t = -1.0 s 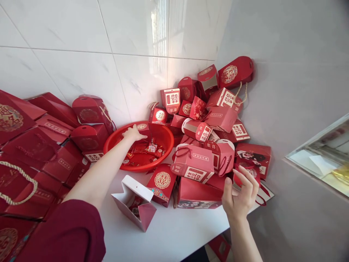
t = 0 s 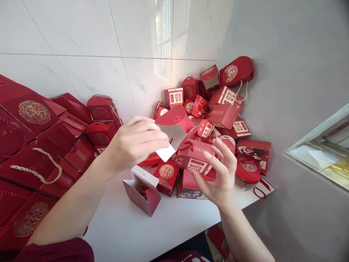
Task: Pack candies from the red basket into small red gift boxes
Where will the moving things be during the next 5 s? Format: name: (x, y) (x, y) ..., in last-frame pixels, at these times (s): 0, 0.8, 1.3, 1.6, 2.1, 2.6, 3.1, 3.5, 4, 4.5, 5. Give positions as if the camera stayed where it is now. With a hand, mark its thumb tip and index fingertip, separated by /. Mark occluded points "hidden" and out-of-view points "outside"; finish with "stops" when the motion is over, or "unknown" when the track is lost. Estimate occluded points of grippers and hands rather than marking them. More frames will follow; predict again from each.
red gift box with gold lettering and round emblem: (176, 130) (220, 117) (211, 129) (208, 130) stops
small red floral gift box with white lining: (142, 192) (142, 192) (142, 192) (142, 192) (144, 196) (135, 199) (133, 195) (134, 191) (133, 194) (133, 196) (141, 185)
left hand: (159, 139)/(167, 147) (156, 157)/(167, 149) (136, 162)/(140, 152) (136, 168)/(139, 163) (131, 183)/(140, 169) (126, 182)/(130, 181) (125, 180)/(126, 183) (122, 185)/(129, 176) (120, 185)/(128, 172) (114, 189)/(125, 179) (124, 164)/(131, 160)
right hand: (195, 166)/(203, 152) (248, 126)/(242, 124) (222, 132)/(221, 119) (208, 140)/(207, 128) (153, 189)/(149, 187) (143, 181)/(145, 186) (133, 179)/(130, 182) (142, 177)/(131, 175) (134, 215)/(137, 203) (140, 201)/(147, 197) (145, 183)/(142, 179)

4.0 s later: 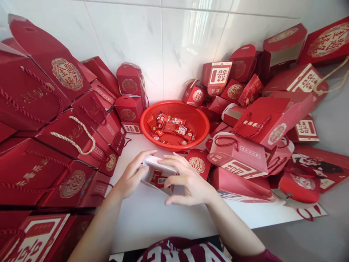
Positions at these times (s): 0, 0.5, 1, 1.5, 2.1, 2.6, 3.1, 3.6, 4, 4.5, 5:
small red floral gift box with white lining: (158, 176) (158, 175) (168, 167) (169, 167) (165, 167) (165, 168) (164, 164) (164, 166) (164, 168) (167, 180) (166, 179)
red wrapped candy: hidden hidden hidden hidden hidden hidden hidden (165, 132) (163, 132) (171, 165) (171, 180)
left hand: (149, 166)/(156, 154) (142, 169)/(153, 161) (154, 146)/(160, 142) (164, 136)/(162, 133) (165, 131)/(166, 116) (164, 123)/(162, 121) (171, 122)/(166, 121) (170, 135)/(164, 132) (167, 131)/(163, 130) (179, 160)/(178, 150) (160, 167)/(151, 174)
right hand: (165, 203)/(167, 189) (170, 188)/(176, 185) (175, 170)/(172, 166) (177, 169)/(169, 162) (175, 172)/(167, 166) (174, 174)/(167, 168) (173, 174)/(166, 167) (173, 174)/(166, 168) (172, 178)/(167, 173) (181, 187)/(179, 188) (181, 191)/(179, 190)

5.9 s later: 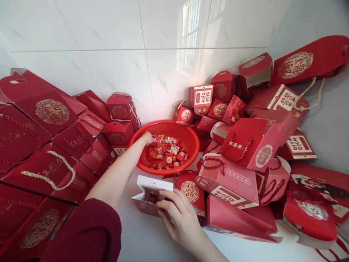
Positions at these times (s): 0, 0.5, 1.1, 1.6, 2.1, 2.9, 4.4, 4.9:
small red floral gift box with white lining: (152, 196) (152, 195) (152, 195) (152, 194) (153, 194) (149, 215) (142, 253) outside
small red candy with round label: hidden hidden hidden hidden (166, 143) (157, 193) hidden hidden
right hand: (164, 210)/(159, 206) (165, 210)/(159, 205) (165, 210)/(159, 204) (165, 210)/(159, 204) (165, 208)/(159, 203) (159, 229)/(162, 224) (155, 246)/(143, 240) (151, 251)/(140, 250)

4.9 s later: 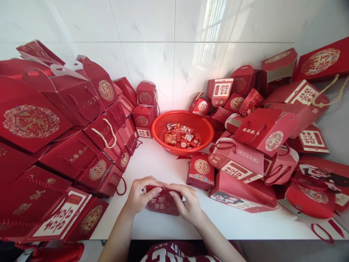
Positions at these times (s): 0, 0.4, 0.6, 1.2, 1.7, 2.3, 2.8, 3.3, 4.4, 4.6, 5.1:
small red floral gift box with white lining: (163, 199) (164, 196) (162, 193) (144, 146) (144, 138) (142, 134) stops
small red gift box with gold emblem and cream handle: (201, 171) (201, 171) (201, 171) (201, 171) (201, 171) (201, 171) (201, 171) (193, 174) (172, 175) (172, 176) (184, 184)
red satin ribbon: (183, 156) (183, 156) (183, 156) (183, 156) (183, 156) (183, 156) (183, 156) (183, 156) (183, 156) (183, 156) (233, 204)
left hand: (160, 190)/(164, 188) (159, 187)/(162, 185) (160, 183)/(162, 184) (136, 145)/(137, 134) (141, 136)/(146, 129) (186, 156)/(187, 154) (195, 160)/(192, 164) (192, 168)/(192, 161) (159, 172)/(154, 178) (155, 169)/(152, 173) (190, 185)/(189, 165)
right hand: (172, 194)/(166, 190) (170, 189)/(166, 187) (170, 185)/(166, 186) (176, 190)/(171, 184) (167, 200)/(161, 199) (227, 194)/(221, 187) (238, 192)/(234, 186) (221, 185)/(217, 180) (192, 179)/(187, 174) (191, 176)/(184, 172) (195, 182)/(187, 180)

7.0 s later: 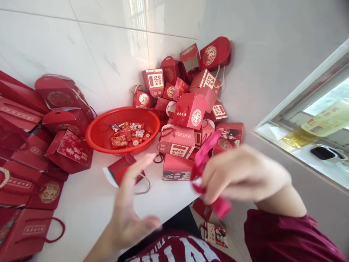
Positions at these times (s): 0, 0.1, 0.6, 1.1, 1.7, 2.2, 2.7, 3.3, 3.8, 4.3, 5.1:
red satin ribbon: (207, 171) (187, 175) (162, 190) (164, 189) (165, 191) (158, 189) (167, 196) (184, 207) (172, 202) (170, 191) (162, 194)
red satin ribbon: hidden hidden hidden hidden hidden (251, 140) (247, 106) (197, 189) (185, 191) (175, 189) (165, 201)
red satin ribbon: hidden hidden hidden hidden hidden (245, 166) (245, 166) (245, 166) (245, 166) (240, 164) (225, 118)
left hand: (159, 213)/(151, 162) (192, 228)/(183, 177) (160, 192)/(152, 213) (164, 190)/(158, 208) (164, 193)/(160, 211) (165, 190)/(156, 204) (173, 187)/(180, 200) (199, 201)/(208, 210) (180, 198)/(172, 214) (181, 188)/(181, 198) (165, 176)/(159, 197)
right hand: (218, 182)/(210, 190) (194, 203)/(188, 210) (240, 156)/(238, 154) (232, 150)/(232, 147) (226, 148)/(228, 148) (260, 133)/(260, 132) (254, 105)/(257, 104) (211, 185)/(202, 190) (240, 166)/(238, 162) (243, 159)/(243, 160) (235, 100)/(237, 100)

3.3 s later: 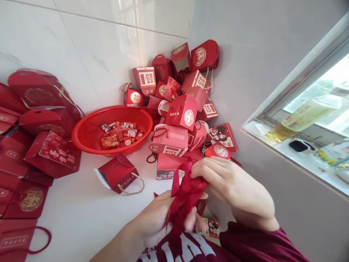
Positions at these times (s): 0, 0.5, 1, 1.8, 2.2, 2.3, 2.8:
red satin ribbon: (177, 204) (165, 199) (163, 190) (155, 192) (150, 180) (160, 183) (159, 186)
red satin ribbon: (189, 186) (178, 188) (168, 187) (158, 200) (156, 185) (164, 181) (162, 182)
red satin ribbon: (236, 162) (236, 162) (229, 160) (213, 116) (242, 129) (218, 192) (167, 176)
left hand: (191, 197)/(200, 204) (173, 195)/(165, 211) (174, 186)/(174, 196) (158, 175)/(152, 196) (159, 176)/(172, 171) (173, 186)/(188, 189) (163, 182)/(160, 203)
right hand: (202, 181)/(194, 186) (229, 161)/(227, 157) (233, 155)/(232, 155) (223, 99)/(226, 99) (293, 141)/(287, 142) (245, 188)/(248, 193) (239, 156)/(239, 156)

